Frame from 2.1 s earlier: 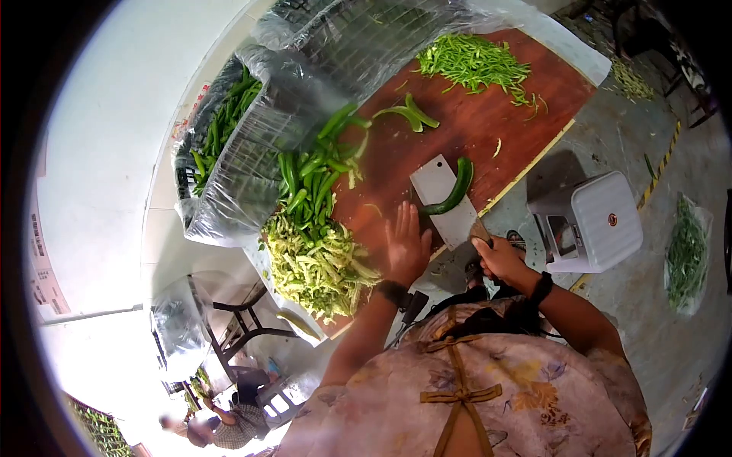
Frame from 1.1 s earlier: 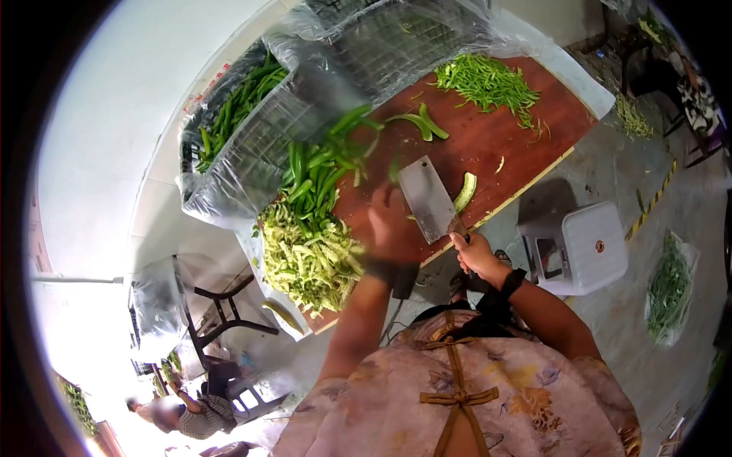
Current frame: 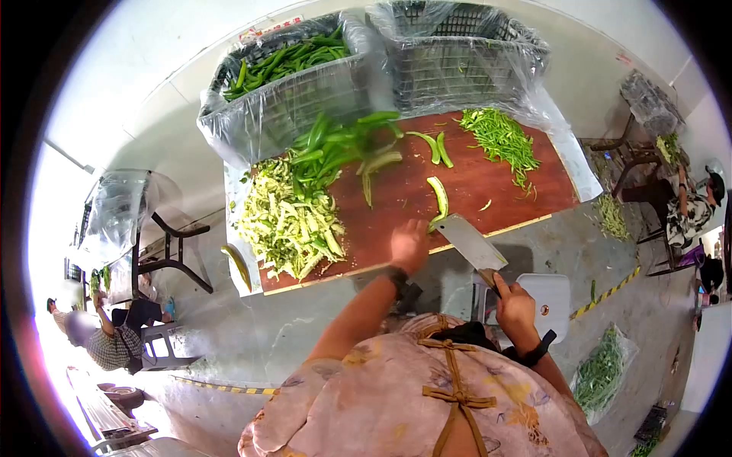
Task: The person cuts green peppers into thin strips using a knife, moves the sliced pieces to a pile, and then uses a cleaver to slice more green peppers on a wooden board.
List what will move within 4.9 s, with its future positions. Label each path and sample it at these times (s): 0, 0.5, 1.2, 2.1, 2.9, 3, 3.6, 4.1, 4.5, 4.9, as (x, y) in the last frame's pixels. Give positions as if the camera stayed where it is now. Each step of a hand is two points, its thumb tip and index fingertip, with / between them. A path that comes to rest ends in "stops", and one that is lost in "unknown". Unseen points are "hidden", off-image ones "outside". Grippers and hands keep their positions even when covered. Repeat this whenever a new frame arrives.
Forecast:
steel cleaver with dark handle: (471, 243) (473, 246) (462, 225) (457, 226) (472, 209) (473, 213) (483, 212) (445, 196) (438, 198) (430, 196)
curved green pepper half: (441, 201) (441, 201) (427, 195) (428, 195) (428, 208) (416, 210) (427, 218) stops
left hand: (428, 234)/(426, 226) (425, 233)/(425, 224) (424, 233)/(428, 217) (426, 232)/(426, 218) (399, 221)/(407, 206) (388, 214)/(392, 202) (430, 225)/(436, 212) (438, 233)/(418, 205) stops
right hand: (501, 298)/(497, 273) (495, 300)/(493, 273) (482, 276)/(477, 251) (480, 276)/(470, 251) (500, 267)/(502, 249) (497, 265)/(497, 253) (498, 260)/(500, 258) (480, 234)/(482, 226) (478, 230)/(480, 220) (470, 227)/(473, 217)

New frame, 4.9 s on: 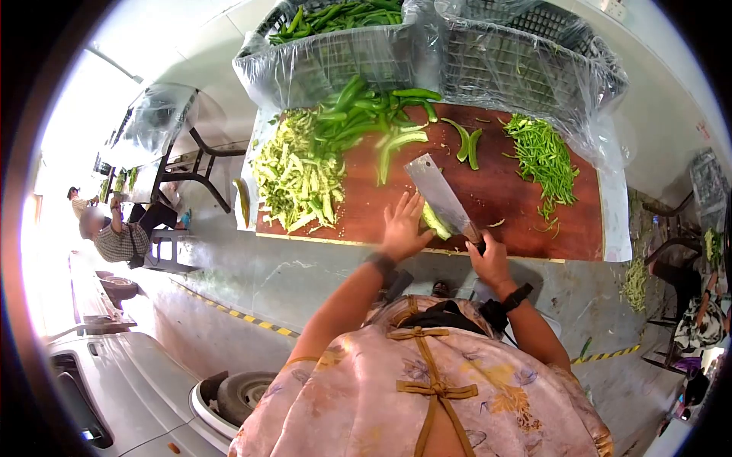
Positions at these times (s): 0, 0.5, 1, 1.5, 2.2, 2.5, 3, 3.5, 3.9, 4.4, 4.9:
steel cleaver with dark handle: (438, 193) (438, 184) (449, 182) (441, 165) (452, 185) (456, 189) (466, 206) (505, 214) (484, 223) (470, 217) (470, 214)
curved green pepper half: (431, 218) (434, 217) (437, 211) (430, 200) (441, 214) (444, 218) (446, 218) (447, 209) (443, 182) stops
left hand: (431, 231)/(421, 194) (431, 228)/(420, 195) (431, 227)/(435, 221) (433, 225)/(436, 222) (434, 223)/(438, 220) (435, 222)/(440, 218) (438, 223)/(441, 220) (441, 211)/(456, 189) (444, 209)/(437, 195) (430, 210)/(435, 204) (431, 208)/(435, 202)
right hand: (468, 241)/(477, 231) (464, 236)/(471, 227) (465, 236)/(472, 232) (453, 214)/(461, 210) (470, 237)/(481, 226) (475, 241)/(482, 230) (484, 256)/(487, 253) (509, 280)/(509, 264) (503, 286)/(504, 259) (476, 279)/(474, 259) (477, 275)/(474, 252)

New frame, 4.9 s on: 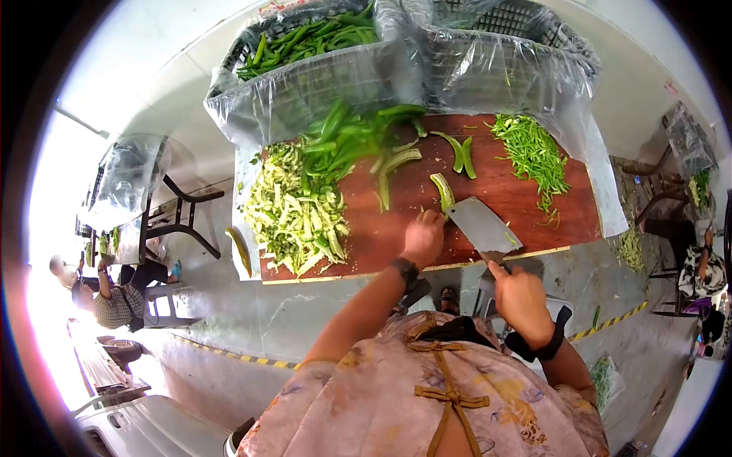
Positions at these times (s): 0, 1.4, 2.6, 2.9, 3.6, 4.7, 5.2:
steel cleaver with dark handle: (484, 227) (435, 184) (497, 199) (482, 214) (502, 220) (447, 208) (467, 231)
curved green pepper half: (385, 170) (385, 170) (385, 170) (385, 170) (385, 170) (408, 209) (415, 211)
curved green pepper half: (445, 194) (417, 169) (392, 145) (392, 198) (459, 185) (466, 192) (466, 192)
left hand: (439, 226)/(442, 218) (439, 226)/(441, 221) (401, 180)/(400, 168) (376, 216)/(376, 209) (440, 209)/(436, 191) (377, 217)/(382, 198) (415, 215)/(406, 191)
right hand: (501, 284)/(494, 263) (463, 227)/(452, 210) (519, 252)/(519, 233) (510, 260)/(508, 242) (523, 270)/(524, 253) (495, 253)/(489, 236) (521, 262)/(512, 251)

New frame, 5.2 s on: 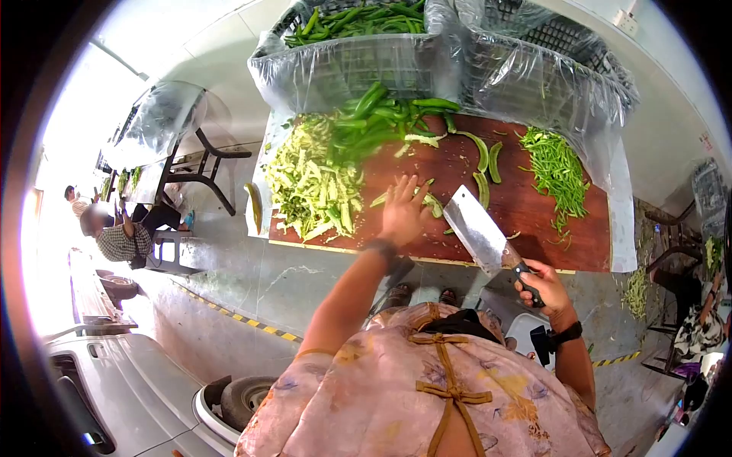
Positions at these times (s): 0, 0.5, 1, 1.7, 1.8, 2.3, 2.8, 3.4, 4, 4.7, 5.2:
steel cleaver with dark handle: (476, 230) (477, 232) (475, 229) (470, 226) (470, 227) (468, 229) (467, 234) (464, 232) (462, 228) (457, 228) (441, 217)
curved green pepper half: (430, 201) (430, 203) (430, 202) (431, 202) (430, 201) (429, 201) (429, 200) (428, 199) (427, 199) (422, 194) (415, 186)
left hand: (429, 205)/(425, 180) (427, 208)/(426, 184) (428, 207)/(426, 182) (426, 208)/(426, 184) (425, 208)/(426, 184) (424, 207)/(425, 183) (425, 206)/(425, 182) (425, 205)/(423, 182) (425, 205)/(424, 182) (411, 201)/(413, 177) (404, 211)/(403, 193)
right hand: (523, 272)/(516, 259) (524, 273)/(516, 262) (520, 273)/(512, 261) (514, 263)/(507, 256) (517, 259)/(511, 255) (517, 261)/(512, 260) (511, 266)/(508, 269) (507, 267)/(503, 268) (495, 272)/(493, 273) (489, 273)/(484, 277) (469, 261)/(464, 265)

